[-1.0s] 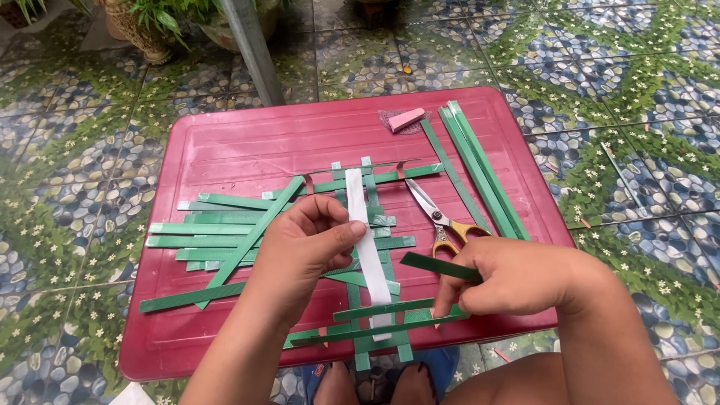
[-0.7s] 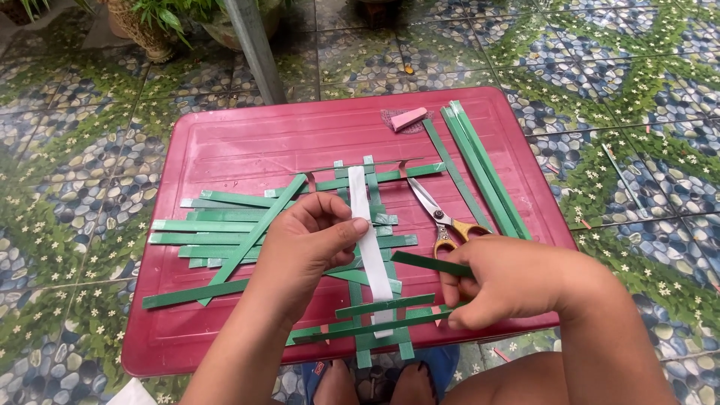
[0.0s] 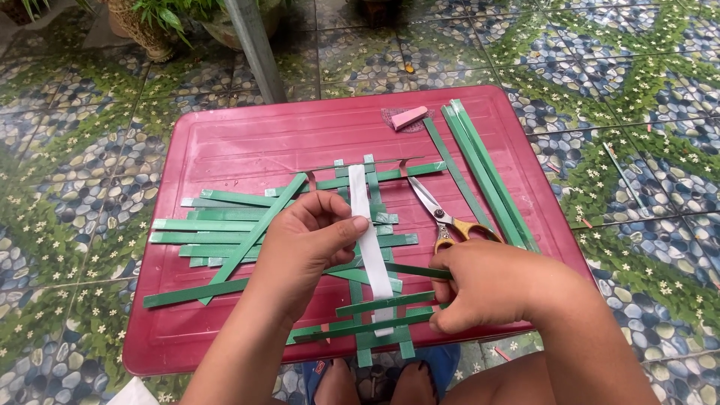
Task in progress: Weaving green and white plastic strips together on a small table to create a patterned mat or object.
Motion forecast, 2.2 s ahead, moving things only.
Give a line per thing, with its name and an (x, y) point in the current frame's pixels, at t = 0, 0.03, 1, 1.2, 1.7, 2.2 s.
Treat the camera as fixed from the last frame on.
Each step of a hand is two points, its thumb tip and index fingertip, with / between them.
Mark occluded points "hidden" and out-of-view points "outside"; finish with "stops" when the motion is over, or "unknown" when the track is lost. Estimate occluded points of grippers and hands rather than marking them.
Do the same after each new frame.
short dark green plastic strip: (414, 270) (414, 270) (432, 259) (425, 263) (441, 253) (449, 223)
right hand: (446, 321)/(456, 305) (446, 321)/(456, 305) (462, 323)/(458, 296) (457, 326)/(434, 272) (471, 318)/(471, 294) (459, 259)/(454, 262)

